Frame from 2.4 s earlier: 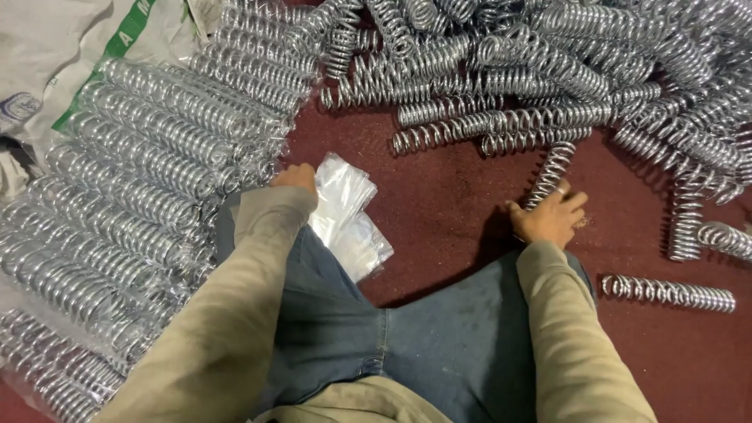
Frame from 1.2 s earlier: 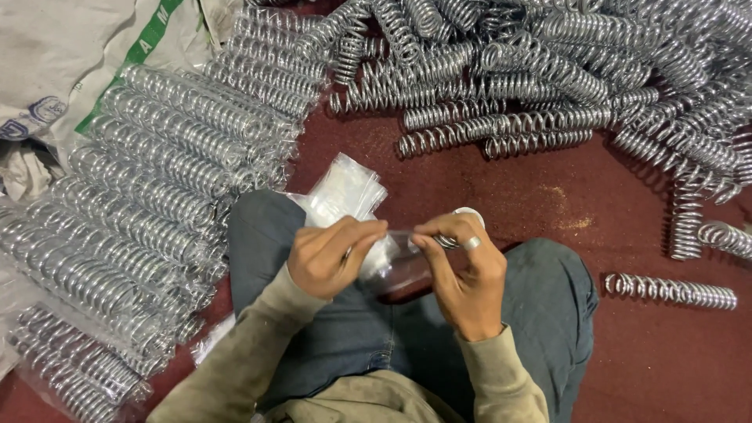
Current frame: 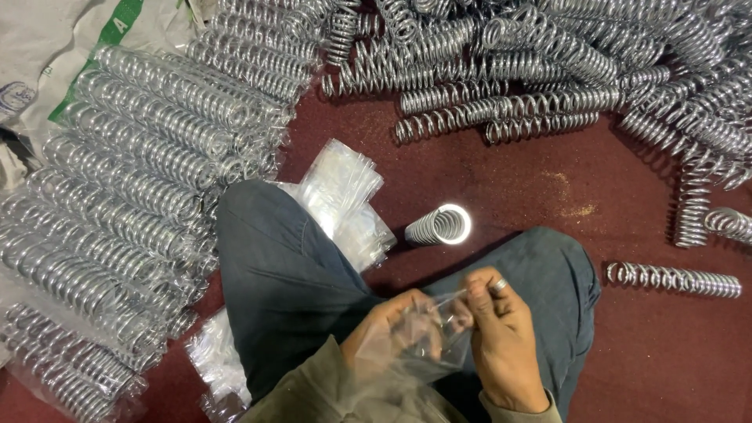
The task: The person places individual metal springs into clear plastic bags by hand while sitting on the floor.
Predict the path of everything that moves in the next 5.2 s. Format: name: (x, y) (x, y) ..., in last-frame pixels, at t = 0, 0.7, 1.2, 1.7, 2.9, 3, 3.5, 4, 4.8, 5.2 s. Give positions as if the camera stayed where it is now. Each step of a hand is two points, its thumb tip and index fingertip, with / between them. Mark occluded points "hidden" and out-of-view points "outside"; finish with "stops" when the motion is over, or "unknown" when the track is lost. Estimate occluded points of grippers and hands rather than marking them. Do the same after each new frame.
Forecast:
chrome coil spring: (439, 226) (439, 226) (439, 226) (437, 225) (434, 304) (434, 306) (170, 153) (88, 221) (68, 222) (68, 222)
clear plastic bag: (411, 347) (430, 239) (429, 228) (434, 218) (433, 302) (433, 304) (175, 151) (90, 221) (68, 222) (68, 222)
chrome coil spring: (673, 280) (673, 280) (673, 280) (673, 280) (673, 280) (673, 280) (673, 280) (627, 246) (568, 188) (421, 228)
clear plastic bag: hidden hidden hidden hidden hidden hidden hidden hidden (342, 181) (325, 157)
left hand: (435, 336)/(433, 329) (432, 192)/(437, 206) (424, 204)/(430, 212) (406, 217)/(399, 223) (468, 311)/(478, 299) (465, 323)/(479, 304) (223, 206)/(256, 190) (210, 243)/(183, 218) (314, 167)/(309, 168) (305, 150)/(307, 141)
right hand: (473, 284)/(468, 298) (470, 201)/(463, 204) (456, 211)/(449, 216) (429, 227)/(445, 213) (462, 300)/(472, 277) (468, 306)/(469, 271) (603, 279)/(597, 279) (630, 200)/(628, 205) (613, 181)/(608, 195) (404, 212)/(435, 208)

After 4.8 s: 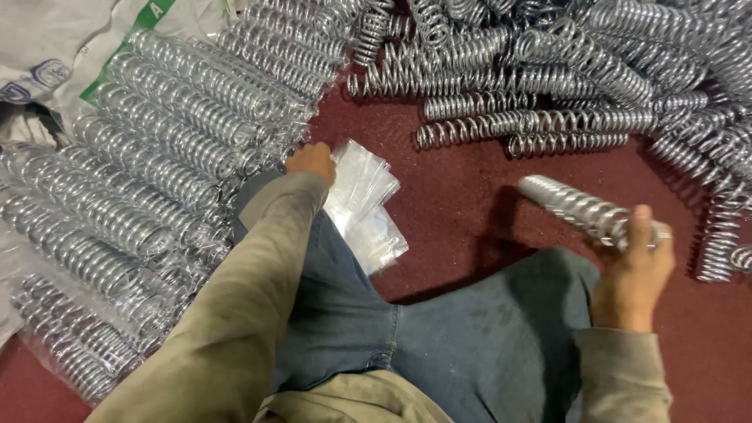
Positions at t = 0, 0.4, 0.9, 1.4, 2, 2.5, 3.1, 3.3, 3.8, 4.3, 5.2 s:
chrome coil spring: (590, 213) (433, 240) (437, 239) (437, 239) (437, 239) (437, 236) (424, 220) (424, 267) (430, 325) (282, 177) (210, 59)
clear plastic bag: (356, 182) (342, 157) (417, 335) (423, 360) (442, 251) (439, 238) (428, 210) (429, 258) (437, 317) (296, 169) (209, 65)
left hand: (329, 166)/(324, 167) (323, 149)/(326, 141) (396, 282)/(414, 290) (415, 298)/(425, 322) (425, 211)/(433, 221) (404, 235)/(398, 235) (432, 253)/(410, 228) (426, 295)/(414, 245) (493, 345)/(492, 337) (316, 199)/(335, 196) (279, 67)/(260, 60)
right hand: (638, 210)/(630, 223) (417, 222)/(448, 220) (477, 277)/(464, 282) (456, 302)/(454, 315) (463, 223)/(454, 227) (441, 249)/(443, 237) (412, 288)/(437, 235) (452, 262)/(439, 244) (491, 337)/(488, 298) (438, 325)/(440, 310) (469, 316)/(472, 299)

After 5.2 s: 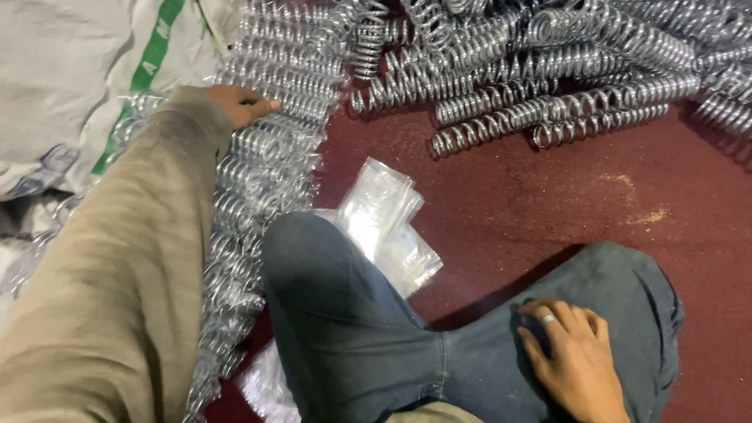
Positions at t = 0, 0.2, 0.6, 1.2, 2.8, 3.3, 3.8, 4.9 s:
chrome coil spring: (211, 115) (226, 110) (222, 123) hidden hidden hidden hidden hidden
clear plastic bag: (211, 115) (225, 112) (223, 127) hidden hidden hidden hidden hidden
chrome coil spring: (484, 129) (484, 129) (484, 129) (484, 129) (484, 129) (484, 129) (484, 129) (486, 178)
spring wrapped in clear plastic: hidden hidden hidden hidden (282, 87) (263, 121) (257, 152) (257, 152)
spring wrapped in clear plastic: hidden hidden hidden hidden (273, 128) (256, 157) (234, 177) (234, 177)
left hand: (281, 103)/(260, 97) (287, 97)/(262, 96) (279, 129)/(268, 120) (221, 249)/(220, 241) (303, 81)/(305, 94) (294, 110)/(283, 128) (244, 202)/(244, 189) (366, 192)/(344, 178)
right hand: (522, 332)/(522, 313) (512, 315)/(518, 299) (527, 251)/(538, 238) (528, 258)/(536, 250) unknown

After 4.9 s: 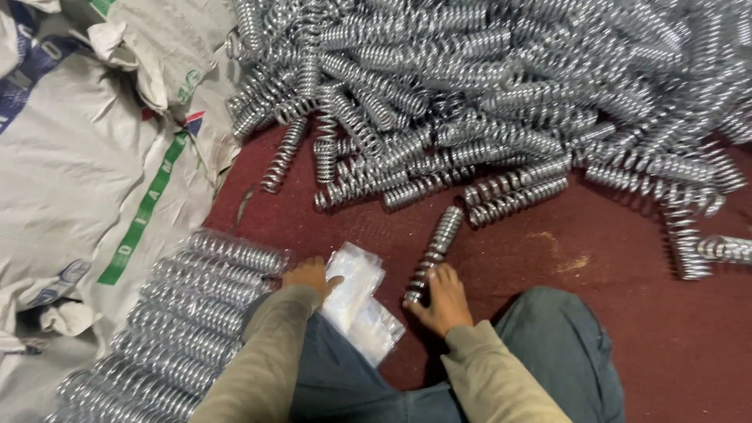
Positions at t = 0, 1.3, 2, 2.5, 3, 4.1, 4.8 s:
chrome coil spring: (435, 253) (427, 294) (427, 294) (427, 294) (427, 294) (433, 300) (403, 378)
clear plastic bag: (350, 276) (439, 365) (436, 350) (420, 314) (422, 295) (442, 286) (406, 376)
left hand: (337, 277)/(319, 267) (458, 373)/(459, 364) (416, 295)/(420, 298) (408, 289)/(418, 291) (401, 294)/(410, 291) (430, 321)/(418, 291) (436, 339)/(436, 312)
right hand: (410, 305)/(425, 275) (445, 349)/(459, 361) (451, 290)/(452, 296) (434, 290)/(432, 280) (437, 296)/(434, 300) (449, 320)/(442, 304) (420, 350)/(409, 349)

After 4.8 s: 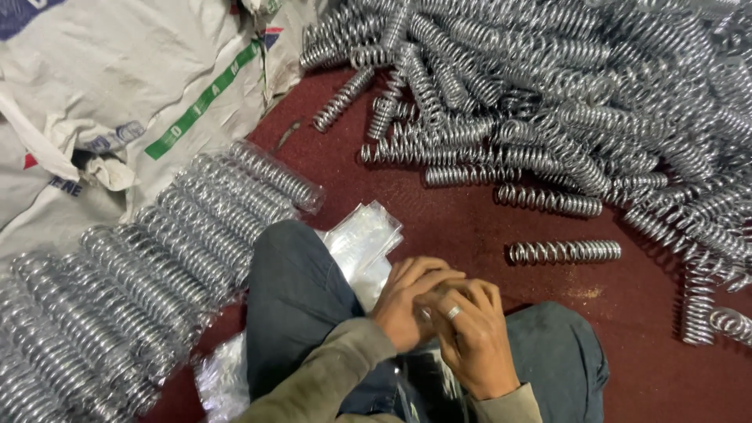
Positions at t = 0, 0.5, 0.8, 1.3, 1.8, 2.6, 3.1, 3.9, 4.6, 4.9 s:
chrome coil spring: (432, 311) (425, 318) (273, 220) (152, 257) stops
clear plastic bag: (432, 311) (423, 318) (273, 220) (152, 257) stops
chrome coil spring: (564, 251) (564, 251) (564, 251) (564, 251) (557, 254) (450, 294) stops
clear plastic bag: (432, 385) (432, 385) (432, 385) (432, 385) (432, 385) (394, 332) (472, 385) (454, 364) (491, 297) (448, 290)
left hand: (447, 303)/(457, 279) (441, 322)/(446, 305) (268, 245)/(310, 241) (215, 307)/(207, 268) (385, 318)/(372, 306) (382, 335)/(360, 337) (434, 348)/(442, 354) (433, 297)/(438, 310) (442, 272)/(448, 270) (423, 279)/(423, 284)
right hand: (435, 304)/(425, 300) (448, 327)/(444, 280) (439, 334)/(445, 312) (498, 271)/(515, 255) (488, 268)/(519, 253) (457, 271)/(471, 267) (485, 337)/(474, 339) (483, 316)/(481, 324) (473, 280)/(469, 283) (453, 291)/(455, 283)

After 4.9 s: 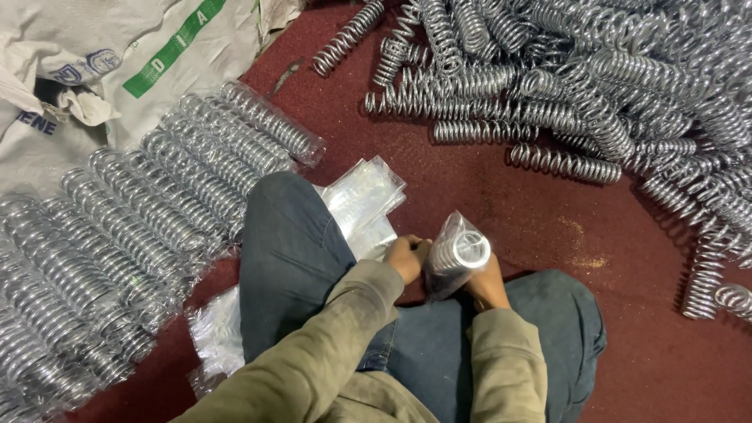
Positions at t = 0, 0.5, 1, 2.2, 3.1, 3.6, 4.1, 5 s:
chrome coil spring: (458, 254) (459, 255) (468, 213) (353, 211) (174, 180) stops
clear plastic bag: (454, 254) (458, 238) (472, 205) (356, 210) (174, 182) stops
chrome coil spring: hidden (461, 81) (461, 81) (461, 81) (461, 68) (461, 145) (448, 251) (450, 251)
clear plastic bag: hidden hidden hidden hidden (359, 189) (359, 189) (363, 190) (407, 346)
left hand: (428, 241)/(427, 247) (422, 242)/(416, 246) (455, 260)/(440, 243) (366, 245)/(385, 232) (233, 227)/(223, 199) (306, 203)/(300, 187) (330, 172)/(340, 175) (452, 307)/(452, 292)
right hand: (459, 255)/(462, 247) (465, 267)/(469, 246) (428, 284)/(455, 248) (441, 313)/(454, 293) (447, 109)/(466, 71) (444, 181)/(466, 181) (419, 260)/(435, 241) (456, 295)/(463, 297)

